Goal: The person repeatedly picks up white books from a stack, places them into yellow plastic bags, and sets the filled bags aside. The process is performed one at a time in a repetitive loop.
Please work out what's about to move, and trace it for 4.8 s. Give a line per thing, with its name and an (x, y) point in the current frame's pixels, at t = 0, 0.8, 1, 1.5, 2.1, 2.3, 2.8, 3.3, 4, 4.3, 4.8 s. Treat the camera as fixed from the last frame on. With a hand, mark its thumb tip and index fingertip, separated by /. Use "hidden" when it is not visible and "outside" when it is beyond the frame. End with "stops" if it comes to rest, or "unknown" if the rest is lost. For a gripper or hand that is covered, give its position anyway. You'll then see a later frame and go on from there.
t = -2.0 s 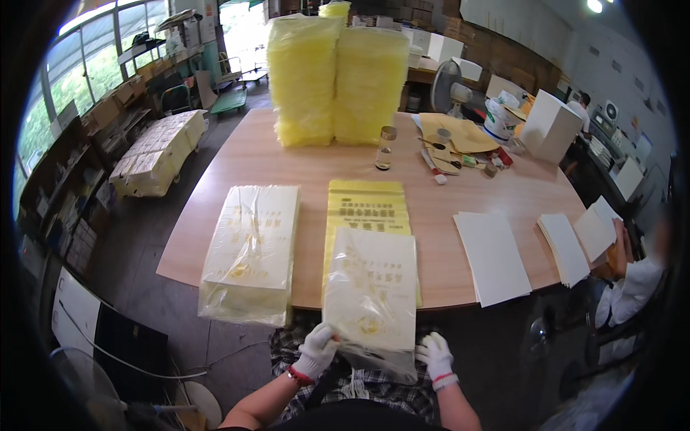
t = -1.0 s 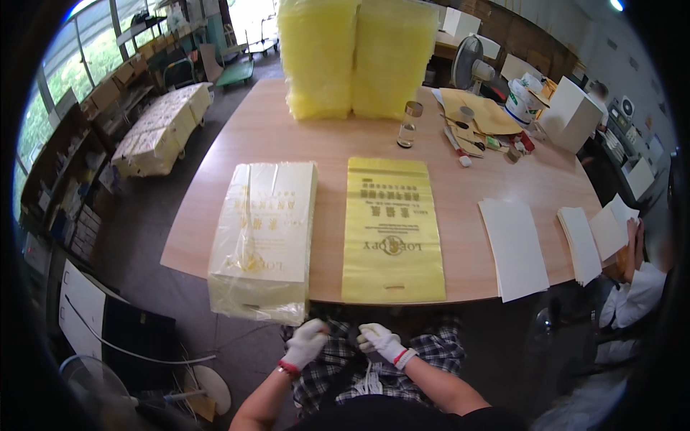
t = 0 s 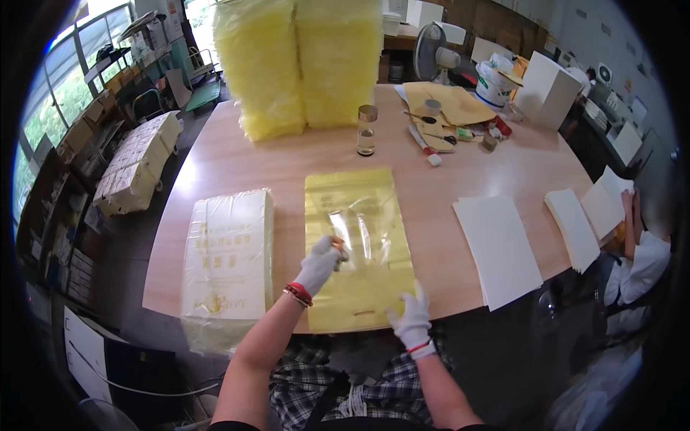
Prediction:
yellow printed plastic bag: (356, 248) (360, 248) (356, 246) (356, 246) (356, 246) (353, 241) (362, 241) (365, 261) (369, 324) (367, 310) (228, 268)
thin white book: (497, 249) (503, 251) (503, 249) (454, 319) (453, 313) (406, 323) (366, 314) (360, 342) (364, 333) (363, 313) hidden
left hand: (341, 249)/(345, 247) (343, 301)/(339, 275) (373, 335)/(379, 321) (417, 341)/(422, 330) (391, 308)/(385, 275) (360, 262)/(350, 242) (375, 321)/(379, 304) (318, 325)/(313, 316) (325, 394)/(327, 380) (328, 370)/(330, 371) (194, 314)/(196, 315)
right hand: (389, 305)/(399, 301) (480, 310)/(499, 288) (491, 301)/(503, 283) (463, 339)/(458, 334) (441, 344)/(449, 328) (432, 352)/(435, 338) (404, 301)/(425, 277) (416, 328)/(429, 296) (410, 398)/(404, 385) (441, 365)/(438, 354) (282, 324)/(276, 319)

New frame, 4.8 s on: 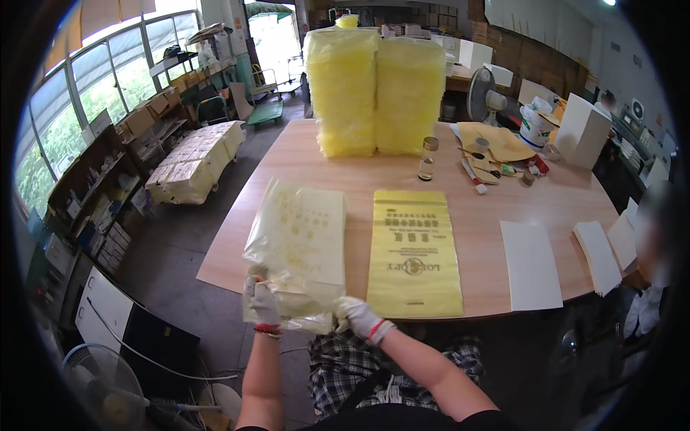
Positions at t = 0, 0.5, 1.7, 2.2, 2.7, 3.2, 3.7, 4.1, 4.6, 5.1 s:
yellow printed plastic bag: (413, 253) (413, 253) (407, 252) (411, 255) (410, 257) (410, 257) (410, 257) (433, 271) (414, 257) (406, 328)
thin white book: (530, 265) (530, 265) (530, 265) (530, 265) (528, 268) (481, 318) (495, 306) (445, 310) (412, 314) (404, 331)
left hand: (259, 287)/(262, 288) (320, 350)/(322, 349) (407, 261)/(410, 256) (412, 283)/(416, 264) (451, 337)/(455, 331) (450, 336)/(447, 326) (426, 277)/(420, 248) (469, 332)/(475, 320) (376, 290)/(374, 279) (362, 369)/(356, 363)
right hand: (337, 310)/(330, 306) (379, 353)/(375, 352) (425, 292)/(435, 282) (461, 306)/(461, 297) (513, 309)/(516, 305) (504, 332)/(494, 332) (477, 349)/(483, 335) (456, 336)/(456, 321) (455, 307)/(462, 283) (447, 374)/(458, 346)

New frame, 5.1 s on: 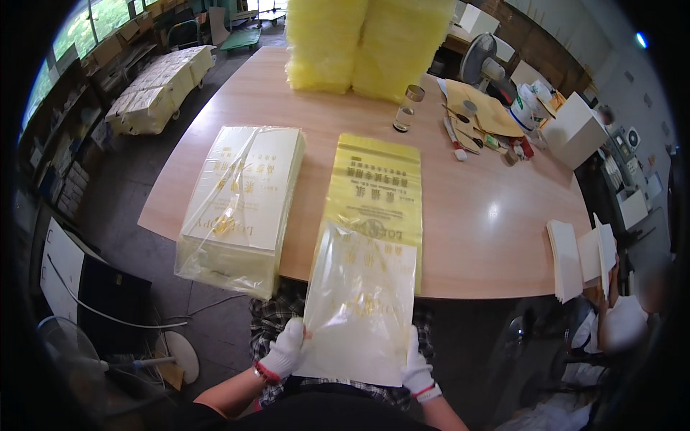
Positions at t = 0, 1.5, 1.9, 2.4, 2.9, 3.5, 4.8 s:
yellow printed plastic bag: (361, 296) (245, 199) stops
stack of white books: (565, 260) (565, 260) (565, 260) (483, 246) (482, 253) (496, 247) (496, 247)
yellow printed plastic bag: (375, 192) (375, 192) (375, 192) (375, 192) (375, 192) (377, 212) (397, 217)
left hand: (309, 339)/(303, 333) (202, 279)/(203, 281) (289, 313)/(290, 313) (315, 314)/(318, 312) (343, 294)/(346, 290) (371, 264)/(368, 263) (374, 275)/(386, 258)
right hand: (399, 358)/(415, 331) (293, 297)/(287, 294) (460, 304)/(456, 299) (523, 249)/(535, 248) (510, 259)/(525, 266) (395, 296)/(393, 290) (457, 301)/(478, 279)

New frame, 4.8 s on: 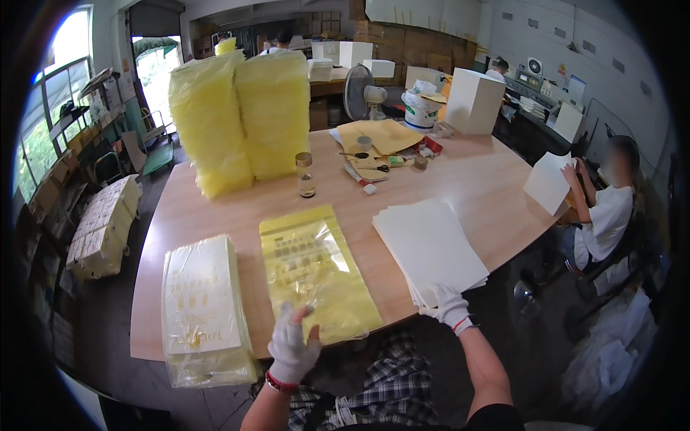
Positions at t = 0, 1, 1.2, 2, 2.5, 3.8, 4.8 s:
yellow printed plastic bag: (315, 275) (308, 282) (308, 282) (308, 279) (325, 319) (198, 309) (201, 311)
thin white book: (434, 248) (391, 321) (400, 314) (335, 346) (324, 355) hidden hidden
yellow printed plastic bag: hidden hidden hidden hidden (295, 241) (295, 241) (313, 276)
left hand: (314, 329)/(310, 312) (392, 377)/(382, 344) (345, 329)/(328, 298) (311, 334)/(308, 321) (298, 375)/(293, 372) (174, 350)/(177, 349) (326, 325)/(323, 322)
right hand: (422, 311)/(430, 283) (394, 345)/(394, 335) (407, 344)/(412, 331) (373, 311)/(376, 292) (390, 360)/(387, 331) (252, 354)/(248, 349) (350, 360)/(345, 358)

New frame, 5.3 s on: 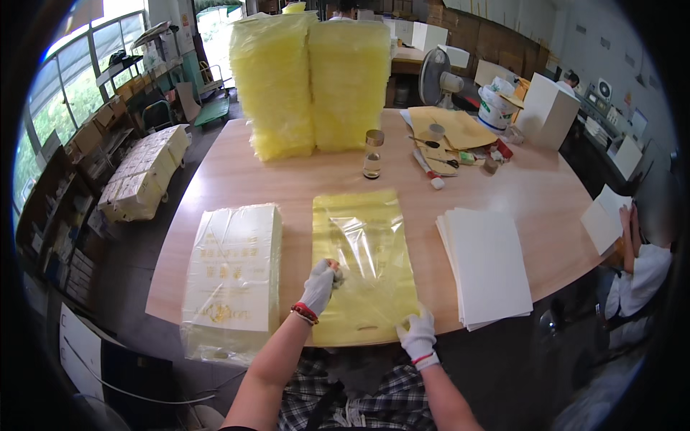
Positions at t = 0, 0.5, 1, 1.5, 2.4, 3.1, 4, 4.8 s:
yellow printed plastic bag: (361, 267) (358, 270) (360, 270) (360, 270) (377, 285) (364, 268) (370, 341) (225, 288)
thin white book: (488, 266) (488, 266) (492, 263) (446, 338) (403, 326) (366, 350) (367, 342) hidden
left hand: (337, 270)/(341, 268) (360, 296)/(360, 277) (398, 351)/(404, 341) (410, 363)/(417, 347) (416, 349)/(421, 330) (322, 317)/(318, 310) (324, 405)/(323, 400) (185, 315)/(189, 313)
right hand: (394, 321)/(405, 318) (376, 333)/(377, 323) (467, 309)/(485, 283) (471, 347)/(462, 348) (418, 349)/(427, 335) (417, 319)/(421, 290) (408, 415)/(406, 410) (271, 339)/(267, 337)

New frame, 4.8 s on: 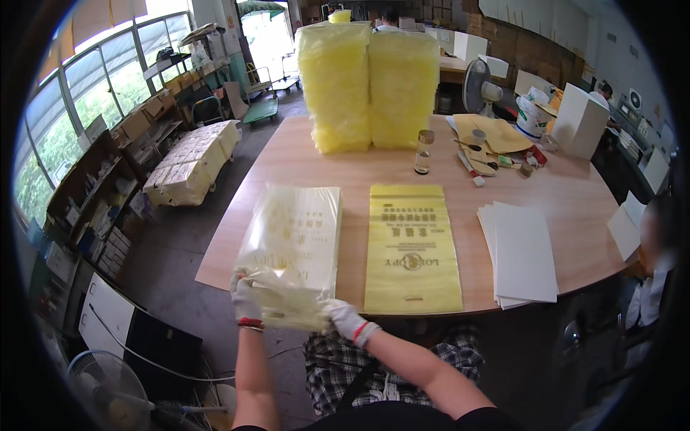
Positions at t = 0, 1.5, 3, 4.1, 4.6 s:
yellow printed plastic bag: (412, 248) (411, 248) (410, 249) (410, 249) (408, 262)
thin white book: (524, 253) (524, 253) (524, 252) (471, 286) (415, 313)
left hand: (243, 281)/(247, 279) (410, 303)/(407, 299) (428, 305)/(433, 292) (418, 267)/(404, 239) (433, 316)/(436, 299)
right hand: (325, 306)/(320, 306) (438, 323)/(434, 325) (498, 288)/(511, 268) (468, 331)/(474, 316) (447, 308)/(467, 294)

